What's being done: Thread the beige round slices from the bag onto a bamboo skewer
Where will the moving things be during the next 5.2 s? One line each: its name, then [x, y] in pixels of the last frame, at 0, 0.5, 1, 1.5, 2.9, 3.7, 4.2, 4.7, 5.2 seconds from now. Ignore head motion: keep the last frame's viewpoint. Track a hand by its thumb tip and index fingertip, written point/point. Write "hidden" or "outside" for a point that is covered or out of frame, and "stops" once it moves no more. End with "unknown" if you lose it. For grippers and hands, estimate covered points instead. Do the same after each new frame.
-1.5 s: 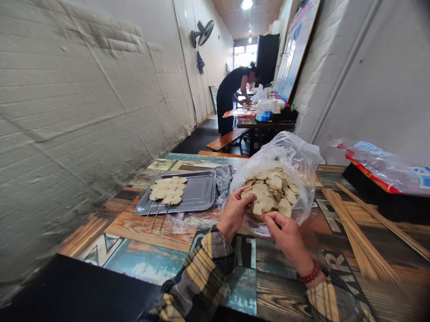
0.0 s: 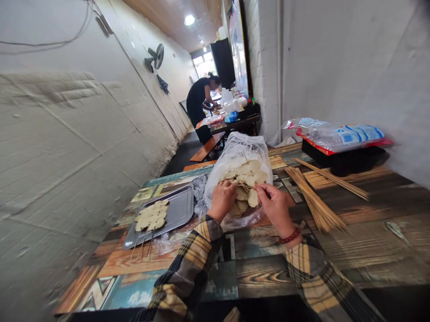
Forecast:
bamboo skewer with beige slices: [256, 175] [255, 179] [238, 197] [243, 210] [238, 212] stops
beige round slice: [253, 167] [251, 171] [231, 193] [236, 205] [232, 207] stops
beige round slice: hidden [229, 187] [214, 194] [208, 194] [210, 193] [216, 194] stops
left hand: [235, 194]/[239, 188] [226, 193]/[223, 194] [212, 195]/[214, 191] [204, 195]/[207, 195] [208, 195]/[210, 195] [215, 196]/[216, 194] [209, 196]/[213, 199] [211, 198]/[214, 200] [212, 198]/[214, 201]
right hand: [258, 188]/[254, 191] [255, 191]/[250, 196] [246, 208]/[246, 213] [252, 223]/[252, 226] [248, 222]/[249, 226] [247, 221]/[248, 226] [249, 223]/[249, 226] stops

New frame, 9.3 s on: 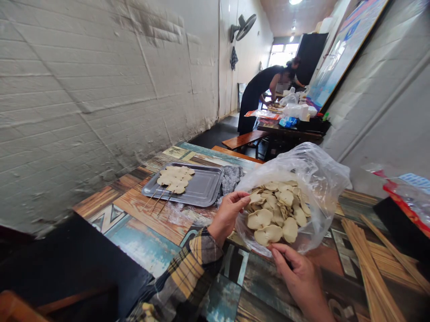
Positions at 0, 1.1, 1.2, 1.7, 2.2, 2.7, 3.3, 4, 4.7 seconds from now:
bamboo skewer with beige slices: [265, 227] [265, 228] [264, 227] [263, 228] [265, 227] [267, 225] [263, 222] [269, 210] [268, 208]
beige round slice: [259, 218] [259, 219] [259, 218] [258, 219] [261, 217] [265, 217] [261, 217] [265, 203] [261, 200]
beige round slice: [254, 198] [253, 202] [253, 202] [254, 203] [257, 204] [258, 205] [256, 204] [259, 192] [256, 189]
left hand: [253, 200]/[250, 197] [251, 196]/[251, 195] [251, 196]/[251, 195] [253, 200]/[253, 203] [256, 202]/[256, 203] [260, 209]/[255, 199] [256, 203]/[255, 203] [274, 220]/[273, 223] [269, 213]/[267, 215]
right hand: [273, 250]/[267, 251] [274, 250]/[268, 251] [274, 250]/[268, 251] [271, 250]/[266, 251] [272, 249]/[267, 252] [275, 248]/[268, 251] [272, 249]/[266, 250] [277, 239]/[270, 243] [274, 241]/[268, 248]

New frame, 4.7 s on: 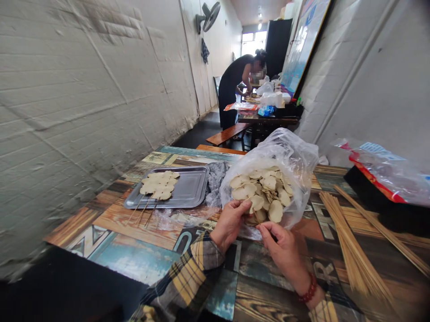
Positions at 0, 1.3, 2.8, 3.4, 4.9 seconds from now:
bamboo skewer with beige slices: [253, 198] [247, 206] [245, 210] [245, 210] [263, 197]
beige round slice: [246, 191] [242, 196] [242, 205] [242, 205] [261, 195]
beige round slice: [239, 182] [234, 187] [235, 190] [235, 193] [253, 184]
left hand: [253, 202]/[253, 204] [240, 194]/[240, 194] [229, 188]/[230, 189] [233, 190]/[233, 193] [237, 191]/[239, 188]
right hand: [261, 226]/[258, 234] [257, 233]/[256, 239] [257, 236]/[256, 245] [258, 237]/[256, 244] [277, 224]/[272, 223]

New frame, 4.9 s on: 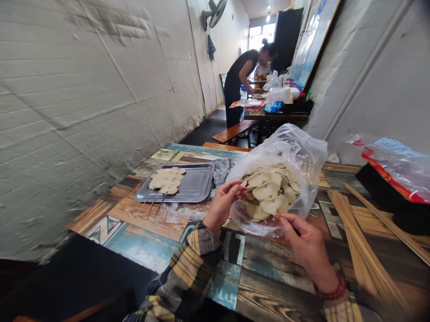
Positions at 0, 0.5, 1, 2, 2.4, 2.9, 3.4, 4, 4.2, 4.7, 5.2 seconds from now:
bamboo skewer with beige slices: [267, 193] [284, 187] [302, 181] [299, 184] [298, 181] [299, 181] [301, 182] [281, 196] [301, 187] outside hidden
beige round slice: [265, 191] [282, 185] [300, 178] [297, 180] [296, 178] [297, 178] [299, 179] [277, 192] [299, 183] outside hidden
beige round slice: [258, 180] [275, 173] [294, 165] [291, 167] [289, 166] [290, 165] [295, 166] [293, 168] [292, 169] outside hidden
beige round slice: hidden hidden hidden hidden hidden [260, 180] [271, 181] [252, 179] [265, 183] outside hidden
left hand: [241, 186]/[243, 184] [252, 197]/[255, 197] [261, 197]/[261, 197] [250, 190]/[242, 189] [255, 187]/[256, 186] [261, 179]/[257, 181] [267, 181]/[258, 180] [256, 180]/[246, 178] [267, 187]/[259, 179] outside unknown

